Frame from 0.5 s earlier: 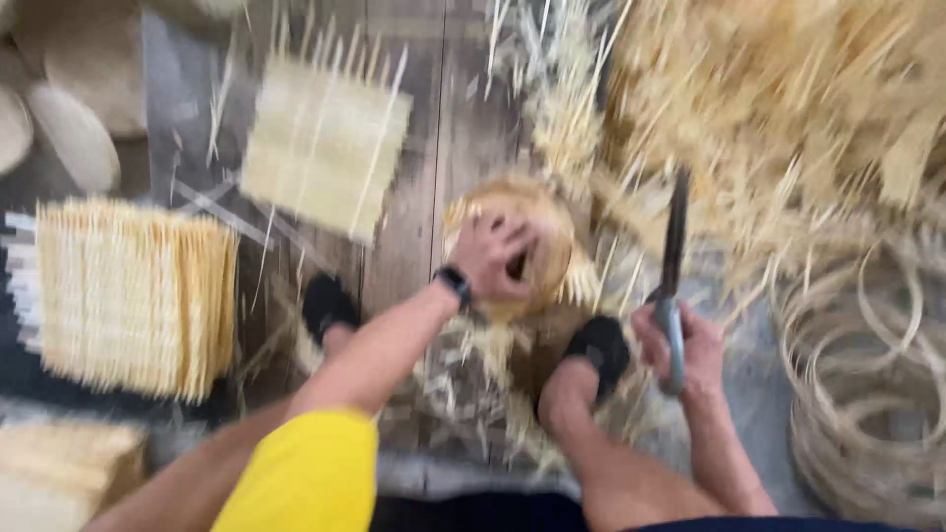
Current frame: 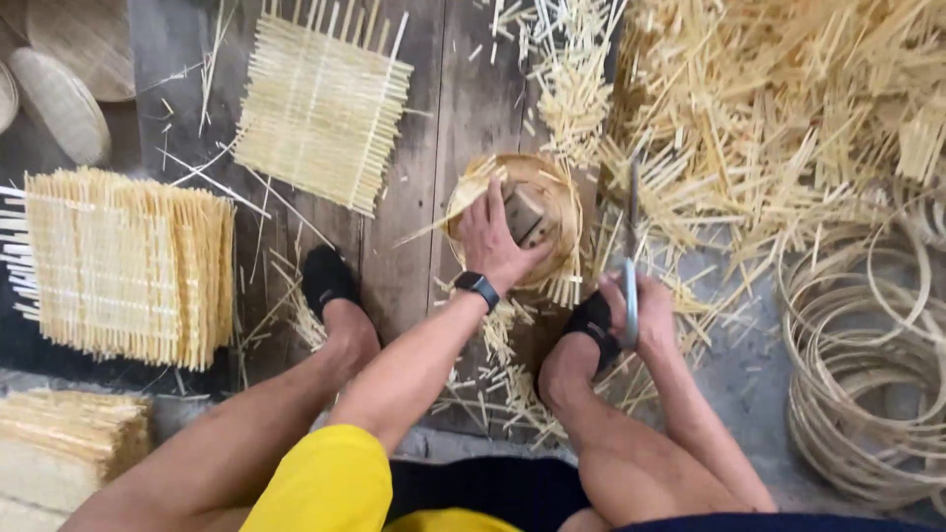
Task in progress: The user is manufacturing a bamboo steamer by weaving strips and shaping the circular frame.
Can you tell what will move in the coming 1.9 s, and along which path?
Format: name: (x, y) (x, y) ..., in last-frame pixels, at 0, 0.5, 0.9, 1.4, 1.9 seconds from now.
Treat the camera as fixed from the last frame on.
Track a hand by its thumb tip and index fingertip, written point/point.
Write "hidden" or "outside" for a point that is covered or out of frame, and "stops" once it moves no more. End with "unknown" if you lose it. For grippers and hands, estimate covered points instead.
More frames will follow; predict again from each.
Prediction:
large metal scissors: (631, 259) (634, 241) (635, 233) (613, 231) (618, 228)
round woven bamboo steamer tray: (514, 225) (535, 232) (530, 232) (537, 240) (538, 236)
grey-brown block weight: (525, 216) (544, 228) (543, 236) (545, 246) (545, 238)
left hand: (550, 251)/(495, 181) (563, 258)/(517, 182) (543, 276)/(550, 192) (555, 275)/(528, 188) (531, 286)/(559, 202)
right hand: (600, 281)/(616, 304) (639, 261)/(665, 259) (649, 255)/(672, 246) (619, 248)/(662, 231) (627, 246)/(662, 240)

